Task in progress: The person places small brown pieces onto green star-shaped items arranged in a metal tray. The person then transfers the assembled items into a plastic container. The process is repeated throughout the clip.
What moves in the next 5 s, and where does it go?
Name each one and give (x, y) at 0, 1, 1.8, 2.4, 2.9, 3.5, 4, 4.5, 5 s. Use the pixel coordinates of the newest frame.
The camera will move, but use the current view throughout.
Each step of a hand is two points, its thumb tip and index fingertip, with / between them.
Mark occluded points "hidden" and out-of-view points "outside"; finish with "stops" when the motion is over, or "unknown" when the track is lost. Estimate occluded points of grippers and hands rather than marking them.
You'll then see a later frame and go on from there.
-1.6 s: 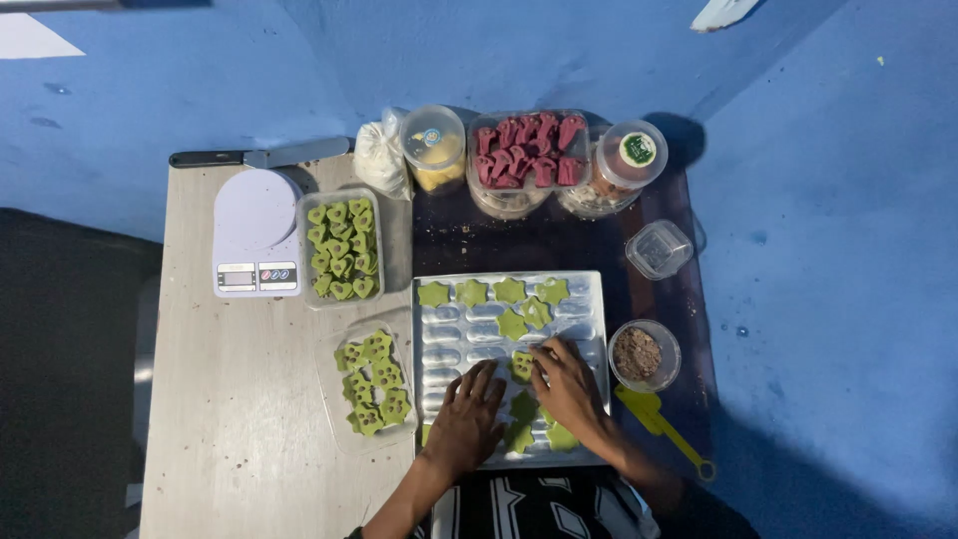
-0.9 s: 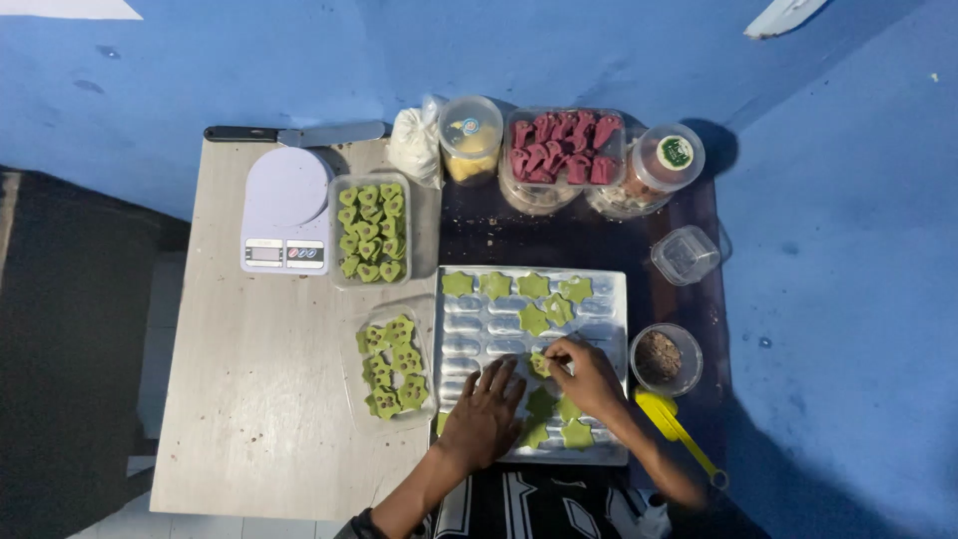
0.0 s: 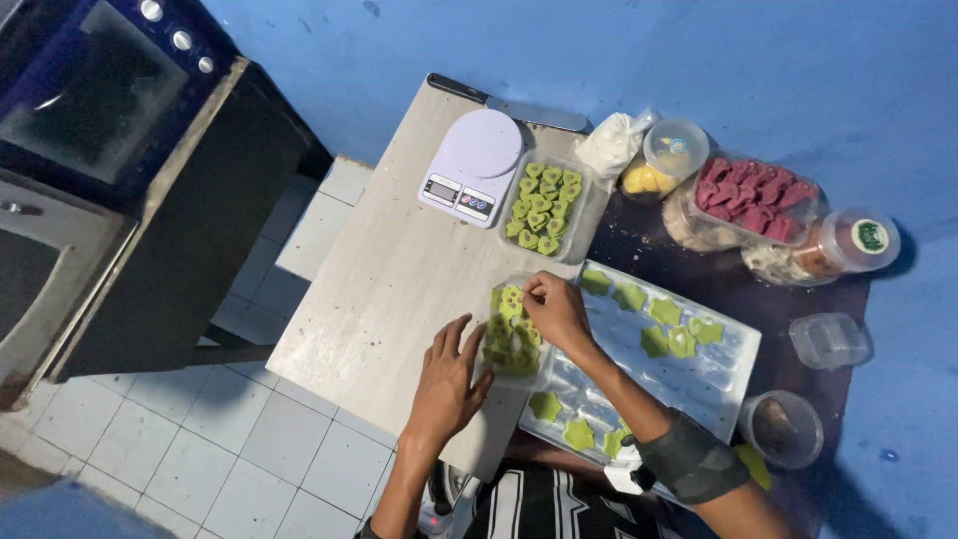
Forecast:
green star-shaped cookie: (512, 301) (532, 294) stops
green star-shaped cookie: (594, 281) (597, 276) (605, 354) (628, 374) stops
left hand: (490, 375)/(481, 326) (562, 401)/(570, 359) (589, 462)/(604, 427) (593, 428)/(609, 384) (614, 440)/(630, 402) (616, 432)/(627, 398) stops
right hand: (521, 295)/(526, 294) (600, 285)/(611, 272) (624, 359)/(627, 346) (781, 404)/(782, 393) (745, 409)/(750, 396) (745, 407)/(747, 401) (740, 408)/(744, 399) (754, 407)/(763, 412) (760, 409)/(760, 402)

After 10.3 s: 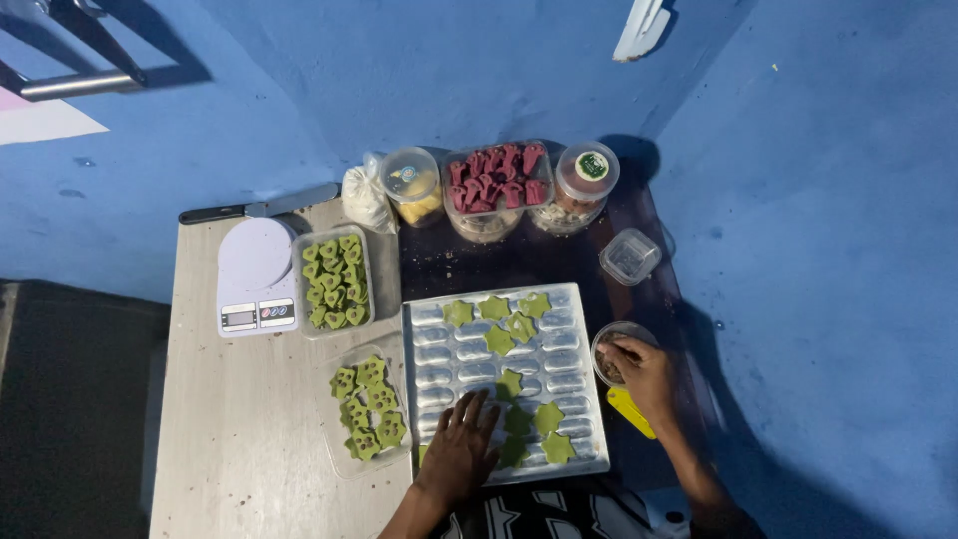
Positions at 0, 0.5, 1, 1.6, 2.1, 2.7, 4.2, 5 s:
small brown chocolate piece: (600, 346) (576, 348) (519, 379) (511, 378) stops
right hand: (606, 348)/(607, 345) (580, 355)/(579, 345) (519, 382)/(522, 372) (515, 384)/(512, 376) (512, 384)/(513, 377) (557, 355)/(553, 344) (604, 357)/(604, 351) (602, 349)/(602, 342)

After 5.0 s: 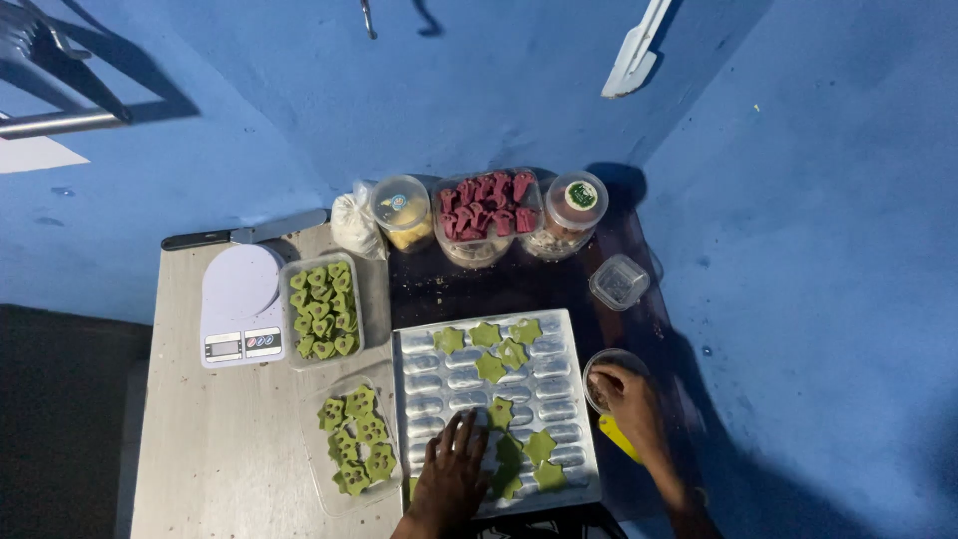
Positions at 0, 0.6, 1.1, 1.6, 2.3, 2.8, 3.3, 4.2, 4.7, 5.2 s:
small brown chocolate piece: hidden hidden (588, 371) (535, 403) (508, 415) (508, 416) (508, 411) (511, 419) (501, 419) (498, 417)
right hand: (595, 378)/(595, 370) (601, 368)/(595, 361) (594, 374)/(591, 364) (538, 400)/(538, 397) (510, 416)/(513, 411) (511, 420)/(508, 411) (523, 416)/(508, 410) (514, 420)/(514, 412) (509, 429)/(500, 419) (502, 427)/(500, 416)

